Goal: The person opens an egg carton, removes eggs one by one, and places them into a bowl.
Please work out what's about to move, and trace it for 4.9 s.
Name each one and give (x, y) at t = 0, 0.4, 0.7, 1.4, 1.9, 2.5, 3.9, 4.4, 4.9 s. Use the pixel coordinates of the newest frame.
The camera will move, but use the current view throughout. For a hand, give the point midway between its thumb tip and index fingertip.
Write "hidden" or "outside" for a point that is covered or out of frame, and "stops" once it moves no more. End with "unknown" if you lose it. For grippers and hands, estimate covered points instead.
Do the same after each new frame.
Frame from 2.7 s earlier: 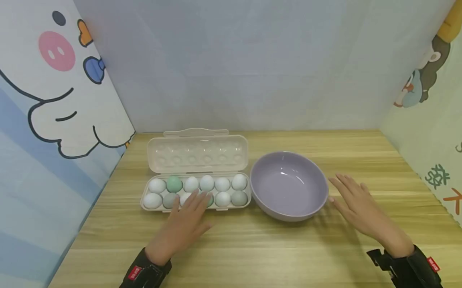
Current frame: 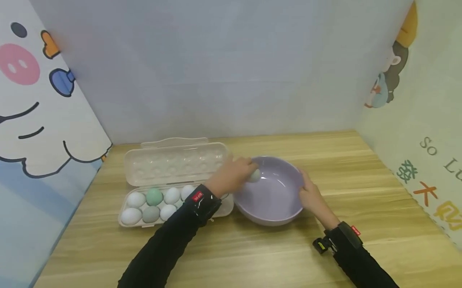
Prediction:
pale gray-green egg: (254, 174) (260, 182) (263, 189) (266, 193) (265, 182) stops
white egg: (221, 189) (221, 189) (221, 189) (221, 189) (221, 189) (223, 191) (246, 185) (256, 197) (258, 197)
left hand: (249, 174) (257, 180) (261, 186) (262, 190) (231, 176) (221, 186) (239, 184) (250, 193) (252, 193)

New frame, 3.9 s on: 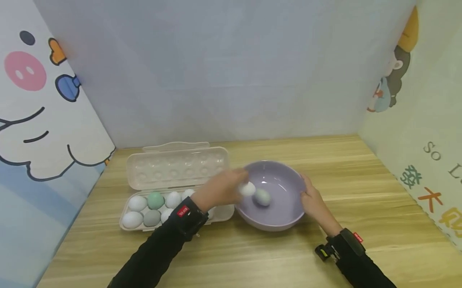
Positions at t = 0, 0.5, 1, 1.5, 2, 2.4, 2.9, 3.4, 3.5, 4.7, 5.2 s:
white egg: (247, 189) (257, 201) (259, 200) (259, 197) stops
white egg: (206, 196) (206, 196) (206, 196) (206, 196) (206, 196) (207, 196) (209, 196) (220, 184) (224, 185) (270, 208) (268, 205)
left hand: (240, 188) (251, 197) (253, 197) (252, 195) (219, 178) (204, 192) (207, 195) (221, 184) (226, 184) (267, 204) (264, 199)

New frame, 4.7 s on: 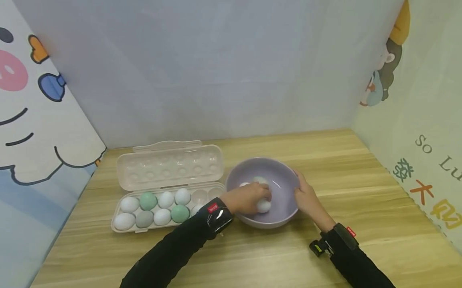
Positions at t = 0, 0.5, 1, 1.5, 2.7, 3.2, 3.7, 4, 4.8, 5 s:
white egg: (197, 210) (197, 210) (197, 210) (200, 211) (232, 191) (242, 194) (248, 199) (250, 200) (242, 201) (242, 201)
left hand: (261, 202) (258, 197) (215, 192) (200, 207) (228, 188) (237, 192) (241, 194) (244, 195) (186, 181) (182, 189)

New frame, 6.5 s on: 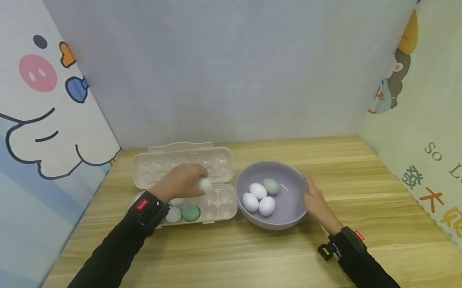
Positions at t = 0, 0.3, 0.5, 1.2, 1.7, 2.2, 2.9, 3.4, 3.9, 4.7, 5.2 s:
white egg: (205, 185) (229, 178) (245, 179) (283, 195) (282, 200) (280, 201) (276, 198) stops
mint green egg: (191, 213) (191, 213) (191, 213) (191, 213) (191, 213) (191, 213) (191, 213) (192, 212) (191, 212) (220, 193) (270, 198)
left hand: (204, 183) (228, 178) (242, 178) (277, 190) (277, 195) (276, 194) (203, 191) (191, 209) (189, 207) (217, 193) (264, 196)

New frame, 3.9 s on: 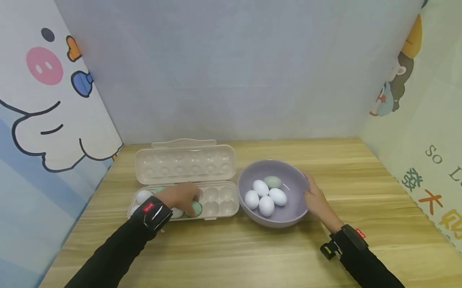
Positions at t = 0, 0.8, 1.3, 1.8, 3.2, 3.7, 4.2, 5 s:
mint green egg: (195, 208) (224, 190) (274, 196) (285, 209) (280, 212) stops
white egg: (182, 195) (182, 195) (182, 195) (182, 195) (182, 195) (182, 195) (181, 195) (192, 182)
left hand: (192, 204) (220, 190) (267, 194) (279, 206) (249, 184) (193, 180) (183, 194) (191, 180)

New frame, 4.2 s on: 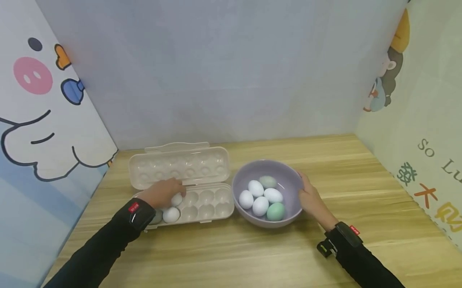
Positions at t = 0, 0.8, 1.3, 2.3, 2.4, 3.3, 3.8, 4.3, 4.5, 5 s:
white egg: (175, 198) (185, 185) (220, 176) (282, 185) (283, 187) (287, 192) (282, 188) stops
left hand: (178, 197) (185, 183) (220, 175) (279, 180) (281, 181) (285, 185) (274, 175) (189, 179) (177, 194) (175, 211)

